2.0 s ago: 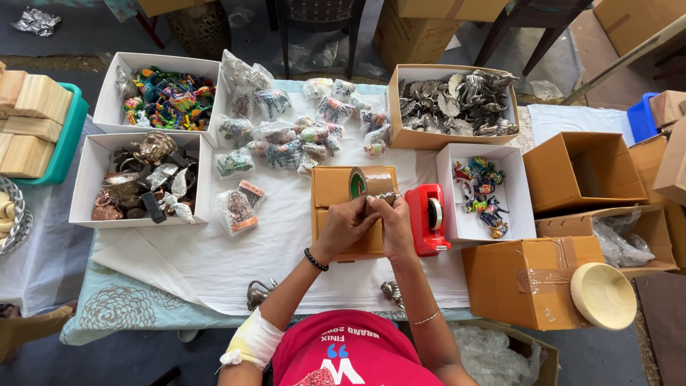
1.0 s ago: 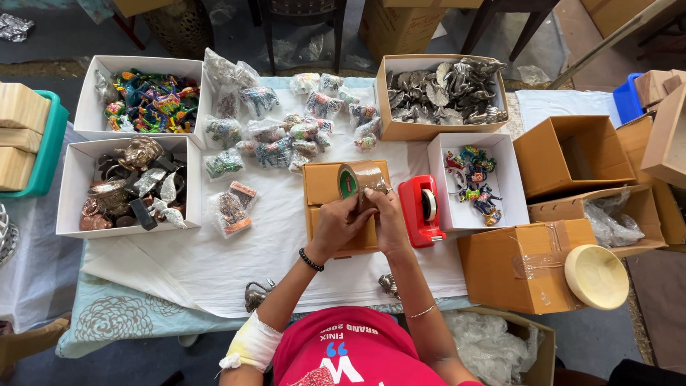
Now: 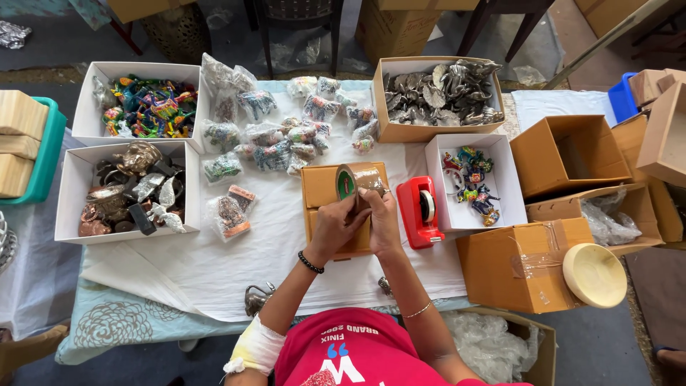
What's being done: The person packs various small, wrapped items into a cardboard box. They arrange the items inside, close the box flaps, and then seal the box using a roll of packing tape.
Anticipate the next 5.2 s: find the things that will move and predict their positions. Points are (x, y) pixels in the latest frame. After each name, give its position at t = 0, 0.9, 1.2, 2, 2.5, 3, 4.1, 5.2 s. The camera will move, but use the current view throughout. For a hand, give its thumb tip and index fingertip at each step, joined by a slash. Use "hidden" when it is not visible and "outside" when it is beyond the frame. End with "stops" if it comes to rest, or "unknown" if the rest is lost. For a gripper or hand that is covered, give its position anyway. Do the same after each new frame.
brown packing tape roll: (360, 183) (351, 187) (356, 189) (354, 188) (353, 191) (358, 181) (353, 178) (367, 158)
left hand: (369, 211)/(361, 191) (366, 213)/(347, 195) (346, 195)/(342, 166) (341, 193)/(346, 182) (336, 194)/(342, 181) (340, 194)/(350, 186) (344, 186)/(344, 180) (348, 196)/(355, 190)
right hand: (365, 190)/(364, 182) (368, 197)/(359, 185) (359, 202)/(357, 186) (355, 202)/(354, 186) (353, 201)/(352, 187) (359, 199)/(356, 184) (353, 205)/(349, 189) (372, 187)/(372, 171)

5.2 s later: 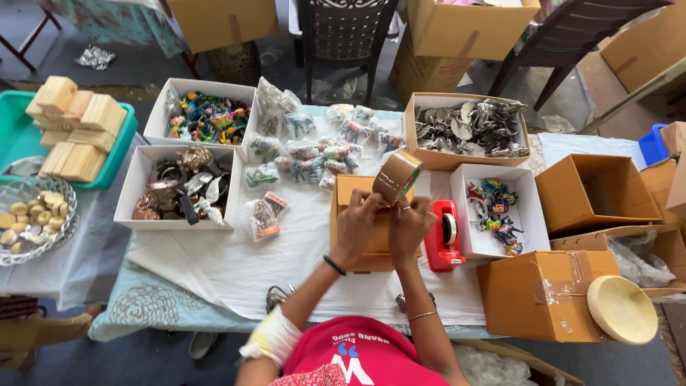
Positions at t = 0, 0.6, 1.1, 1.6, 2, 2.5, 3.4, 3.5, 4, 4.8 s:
brown packing tape roll: (397, 177) (417, 211) (427, 195) (434, 191) (431, 187) (448, 190) (468, 212) (469, 207) (462, 215) (460, 209)
left hand: (377, 209)/(384, 204) (375, 224)/(386, 221) (349, 209)/(354, 206) (360, 204)/(366, 203) (364, 198)/(366, 197) (334, 184)/(337, 187) (315, 186)/(321, 189) (321, 185)/(325, 191) (325, 190)/(325, 192) (320, 180)/(321, 181)
right hand: (398, 205)/(400, 190) (414, 204)/(412, 191) (440, 182)/(442, 176) (448, 180)/(459, 170) (446, 178)/(453, 168) (457, 188)/(448, 164) (467, 220)/(482, 194) (464, 214)/(485, 198) (471, 217)/(465, 202) (468, 210)/(454, 196)

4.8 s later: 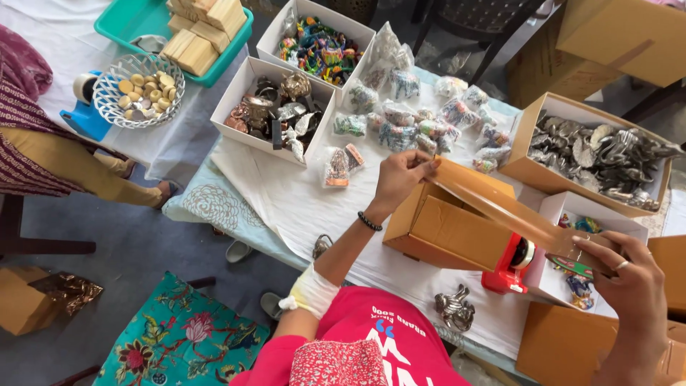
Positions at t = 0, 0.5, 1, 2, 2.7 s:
brown packing tape roll: (581, 254) (582, 254) (583, 251) (576, 254) (618, 267)
left hand: (435, 161)/(434, 162) (433, 167)/(433, 169) (429, 179)/(426, 184) (426, 182)/(421, 189) (457, 174)/(458, 180)
right hand: (588, 259)/(582, 238) (595, 269)/(568, 242) (592, 250)/(567, 233) (582, 258)/(559, 237) (622, 270)/(614, 248)

